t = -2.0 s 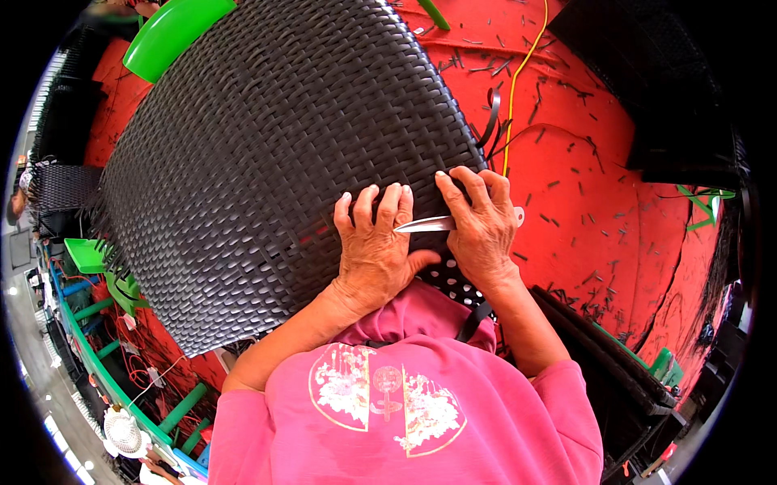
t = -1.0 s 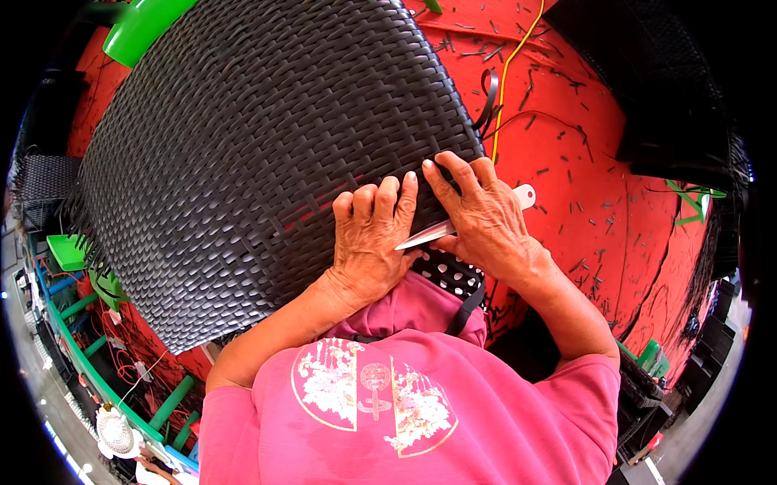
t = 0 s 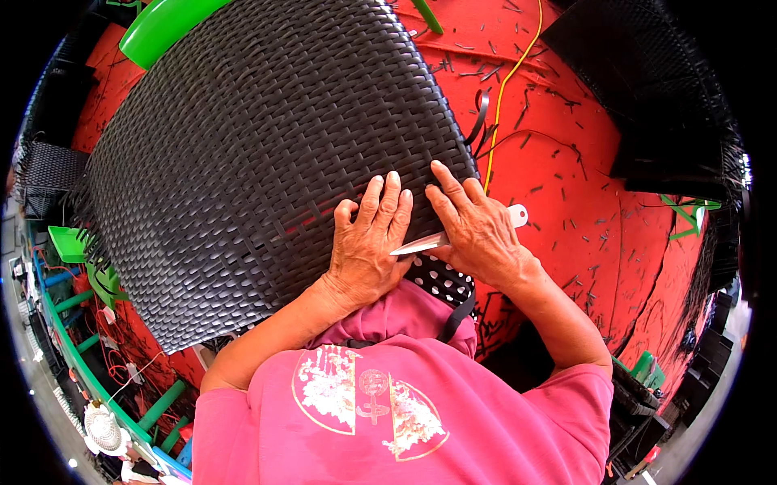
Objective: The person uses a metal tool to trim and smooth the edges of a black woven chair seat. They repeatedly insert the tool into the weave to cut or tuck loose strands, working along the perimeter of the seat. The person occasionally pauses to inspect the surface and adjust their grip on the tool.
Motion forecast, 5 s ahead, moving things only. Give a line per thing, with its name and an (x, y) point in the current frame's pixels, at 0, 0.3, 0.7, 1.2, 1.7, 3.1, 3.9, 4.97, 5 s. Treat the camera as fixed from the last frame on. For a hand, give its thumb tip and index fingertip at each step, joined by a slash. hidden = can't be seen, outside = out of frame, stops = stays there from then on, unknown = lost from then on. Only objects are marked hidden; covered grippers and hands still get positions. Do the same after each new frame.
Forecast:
flat pointed metal tool: (454, 236) (452, 228) (454, 217) (456, 222) (471, 211) (311, 196) (391, 245) (345, 288) (344, 287)
black woven chair seat: (273, 158) (277, 162) (276, 164) (278, 165) (285, 146) (291, 133) (279, 148) (261, 166) (262, 167)
left hand: (410, 251)/(407, 194) (407, 255)/(410, 194) (409, 258)/(412, 177) (409, 258)/(414, 186) (440, 257)/(412, 178) (353, 224)/(348, 211) (383, 234)/(388, 213) (342, 280)/(347, 244) (339, 278)/(344, 244)
right hand: (439, 244)/(432, 188) (439, 243)/(429, 176) (441, 246)/(427, 168) (441, 247)/(429, 179) (442, 236)/(436, 227) (428, 265)/(442, 207) (444, 254)/(436, 167) (389, 221)/(383, 191) (386, 223)/(379, 193)

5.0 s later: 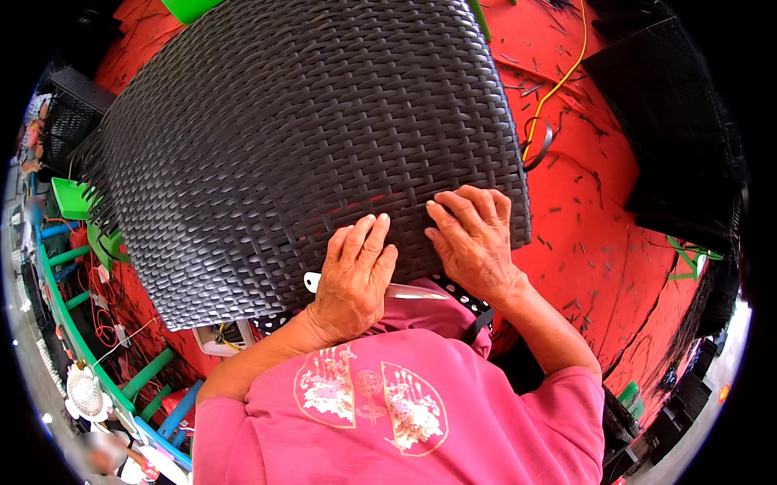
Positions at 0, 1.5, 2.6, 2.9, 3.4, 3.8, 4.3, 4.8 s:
flat pointed metal tool: (382, 290) (351, 287) (337, 281) (319, 284) (316, 288) (302, 286) (290, 291) (275, 296)
black woven chair seat: (313, 152) (283, 156) (266, 167) (256, 174) (250, 178) (245, 182) (236, 186) (225, 194)
left hand: (378, 279)/(389, 246) (346, 282)/(351, 246) (339, 271)/(331, 233) (320, 273)/(300, 239) (322, 276)/(297, 240) (306, 275)/(281, 242) (288, 283)/(261, 250) (274, 288)/(246, 261)
right hand: (432, 231)/(434, 202) (385, 230)/(378, 213) (350, 200)/(352, 198) (330, 216)/(331, 208) (313, 220)/(312, 214) (295, 222)/(296, 221) (277, 227)/(281, 228) (256, 239)/(260, 237)

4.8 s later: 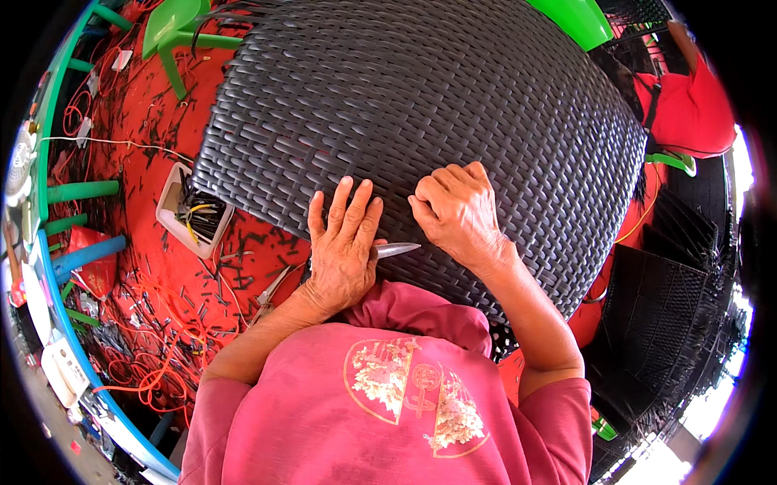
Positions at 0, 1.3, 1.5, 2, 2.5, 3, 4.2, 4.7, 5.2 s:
flat pointed metal tool: (374, 252) (309, 243) (306, 238) (301, 236) (295, 232) (278, 222) hidden hidden hidden
black woven chair seat: (425, 136) (394, 118) (376, 117) (356, 105) (338, 100) (322, 102) (312, 102) stops
left hand: (370, 242)/(378, 201) (234, 211)/(275, 175) (251, 204)/(275, 165) (266, 199)/(286, 153) (260, 201)/(280, 153) (235, 191)/(259, 149) (239, 185)/(251, 136) (241, 184)/(251, 136) (232, 185)/(250, 135)
right hand: (416, 197)/(429, 201) (354, 160)/(359, 158) (352, 155)/(360, 157) (324, 139)/(326, 135) (288, 126)/(288, 120) (269, 122)/(270, 115) (251, 110)/(243, 87) (257, 114)/(240, 75) (271, 84)/(263, 46)

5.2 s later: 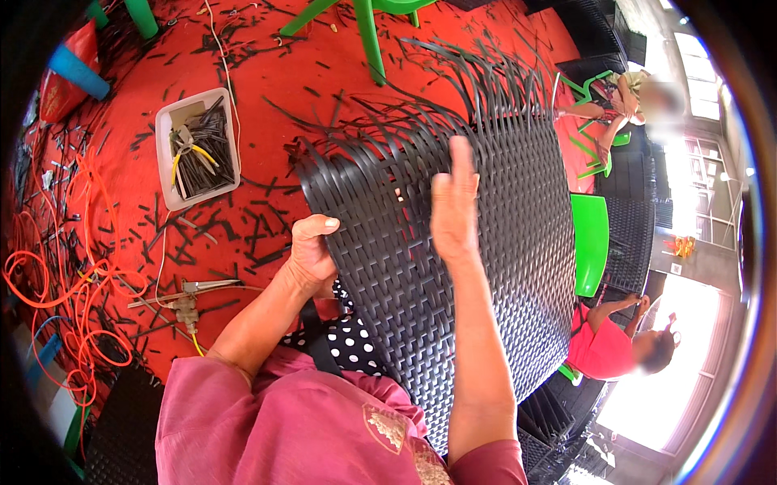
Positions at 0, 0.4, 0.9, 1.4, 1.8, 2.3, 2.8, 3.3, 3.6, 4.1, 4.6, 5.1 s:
flat pointed metal tool: hidden hidden hidden (354, 320) (353, 317) (354, 322) (358, 341) (355, 338) (357, 341) (356, 342) (356, 350) (356, 349)
black woven chair seat: (461, 249) (459, 246) (464, 237) (464, 253) (465, 251) (468, 258) (467, 260) (471, 265) (473, 269) (473, 273) (473, 276) (473, 280)
left hand: (330, 225)/(370, 191) (330, 222)/(372, 187) (326, 212)/(362, 183) (351, 277)/(376, 236) (351, 278)/(375, 234) (349, 279)/(376, 241) (361, 312)/(386, 281) (357, 305)/(382, 273) (356, 307)/(388, 274) (359, 308)/(387, 272) (362, 323)/(390, 293) (359, 321)/(391, 290)
right hand: (430, 180)/(453, 144) (409, 216)/(445, 177) (418, 209)/(445, 174) (422, 251)/(459, 218) (412, 244)/(448, 211) (444, 261)/(474, 222) (423, 278)/(454, 244) (426, 271)/(454, 239) (440, 287)/(472, 256) (426, 286)/(460, 251) (436, 309)/(468, 286) (445, 302)/(465, 282)

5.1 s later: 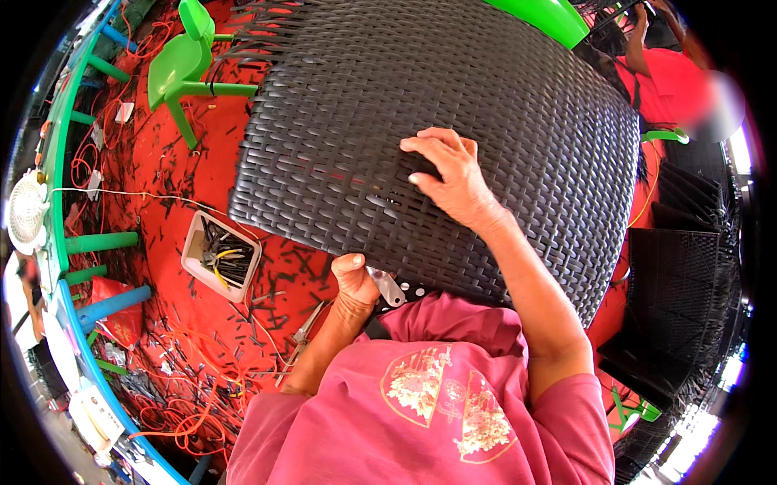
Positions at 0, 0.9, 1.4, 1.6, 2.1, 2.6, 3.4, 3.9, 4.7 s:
flat pointed metal tool: (384, 284) (386, 283) (384, 282) (380, 279) (349, 266) (347, 267) (421, 283) (564, 258) (588, 283)
black woven chair seat: (439, 133) (442, 138) (448, 138) (454, 137) (461, 149) (464, 155) (504, 170) (504, 170) (517, 177)
left hand: (358, 260)/(374, 212) (358, 261)/(374, 204) (352, 256)/(371, 207) (347, 244)/(367, 212) (317, 238)/(348, 218) (312, 242)/(345, 222) (440, 290)/(474, 264) (456, 243)/(459, 233) (460, 218)/(470, 219)
right hand: (420, 177)/(409, 146) (422, 195)/(403, 157) (426, 178)/(412, 147) (435, 172)/(425, 143) (452, 206)/(457, 174) (457, 187)/(451, 172) (438, 315)/(439, 287) (543, 277)/(541, 268) (589, 291)/(568, 284)

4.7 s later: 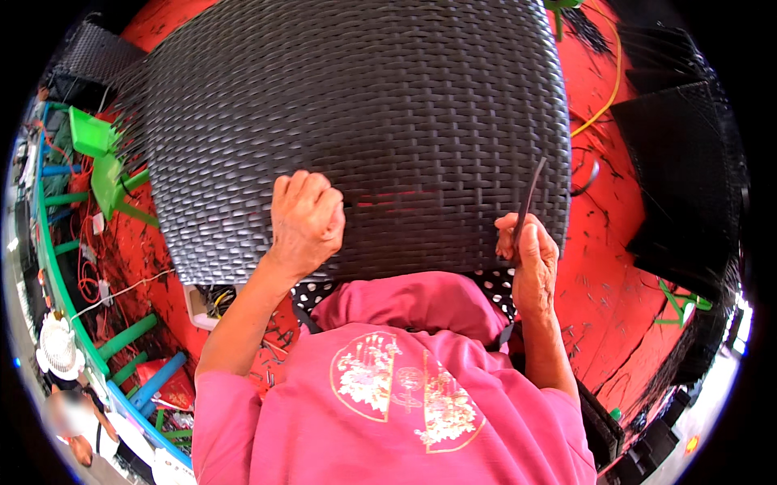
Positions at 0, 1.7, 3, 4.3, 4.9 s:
flat pointed metal tool: (524, 212) (488, 198) (504, 188) (500, 199) hidden
long black plastic strand: (589, 182) (594, 172) (626, 219) (543, 230) (551, 241)
black woven chair seat: (358, 136) (347, 103) stops
left hand: (334, 204)/(337, 204) (484, 196)/(480, 198) (491, 192)/(493, 186) (508, 167)/(510, 185) (523, 195)/(519, 203)
right hand: (524, 225)/(499, 222) (582, 187)/(576, 173) (606, 214)/(595, 202) (552, 277)/(549, 246) (481, 130)/(490, 81)

